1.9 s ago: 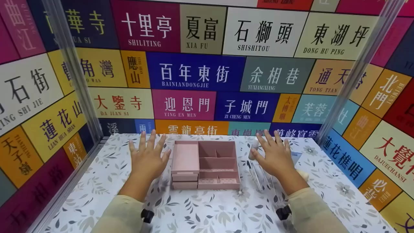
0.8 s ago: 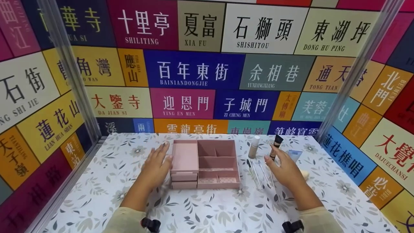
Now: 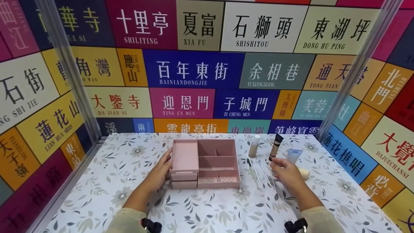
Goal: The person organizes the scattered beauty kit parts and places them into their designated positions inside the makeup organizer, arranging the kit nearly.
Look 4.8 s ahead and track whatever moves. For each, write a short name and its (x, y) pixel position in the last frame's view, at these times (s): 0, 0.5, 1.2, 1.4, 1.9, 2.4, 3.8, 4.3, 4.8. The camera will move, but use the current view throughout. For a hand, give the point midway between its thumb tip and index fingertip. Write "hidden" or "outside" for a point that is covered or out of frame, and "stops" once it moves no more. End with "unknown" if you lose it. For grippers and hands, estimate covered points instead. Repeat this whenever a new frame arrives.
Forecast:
slim pale pink makeup brush: (274, 180) (274, 180) (274, 180) (274, 181) (275, 181) (275, 178) (235, 162) (212, 161) (194, 154)
right hand: (274, 158) (275, 164) (275, 172) (275, 173) (276, 173) (277, 167) (239, 156) (216, 155) (197, 146)

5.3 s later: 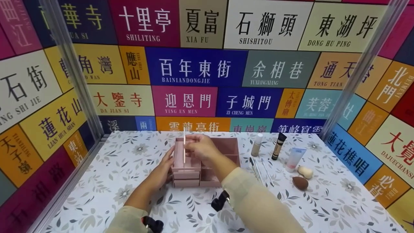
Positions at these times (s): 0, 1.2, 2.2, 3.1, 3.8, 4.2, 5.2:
slim pale pink makeup brush: (184, 148) (178, 154) stops
right hand: (188, 139) (185, 145) (214, 151) (252, 149) (269, 151) (271, 155) (272, 165)

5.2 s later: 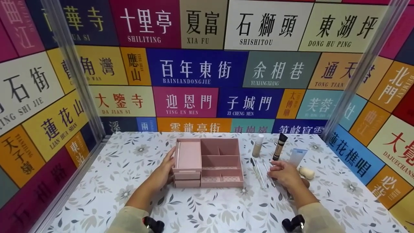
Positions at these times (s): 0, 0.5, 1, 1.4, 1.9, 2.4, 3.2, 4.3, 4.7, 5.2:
short white makeup brush: (269, 173) (269, 173) (269, 173) (268, 171) (269, 167) (266, 164) (255, 164) (218, 162) (205, 158) (191, 150)
right hand: (273, 165) (272, 167) (273, 168) (273, 166) (273, 162) (269, 159) (259, 156) (222, 158) (208, 153) (195, 143)

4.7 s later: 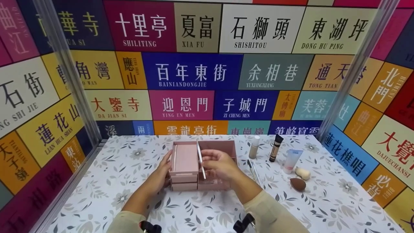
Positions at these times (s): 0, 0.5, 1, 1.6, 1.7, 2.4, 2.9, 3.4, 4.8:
short white makeup brush: (201, 161) (188, 153) (181, 153) (180, 156) (180, 157) (183, 160) stops
right hand: (205, 155) (191, 145) (185, 147) (185, 150) (185, 149) (186, 149) (185, 149) (197, 144) (264, 156)

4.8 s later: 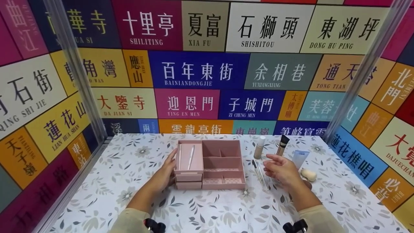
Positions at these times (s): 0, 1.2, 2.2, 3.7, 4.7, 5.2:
long white makeup brush: (263, 175) (263, 175) (263, 175) (265, 167) (255, 162) (230, 161)
right hand: (269, 156) (268, 168) (268, 171) (269, 161) (258, 157) (234, 156)

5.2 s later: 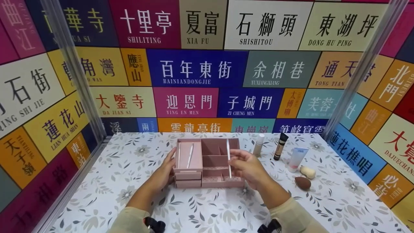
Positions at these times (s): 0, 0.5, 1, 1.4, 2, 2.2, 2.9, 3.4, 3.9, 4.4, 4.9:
long white makeup brush: (229, 159) (212, 153) (201, 152) (199, 149) (192, 154) stops
right hand: (233, 154) (216, 148) (206, 147) (202, 145) (203, 146) (203, 145) (220, 151) (238, 152) (255, 151) (261, 157) (262, 162)

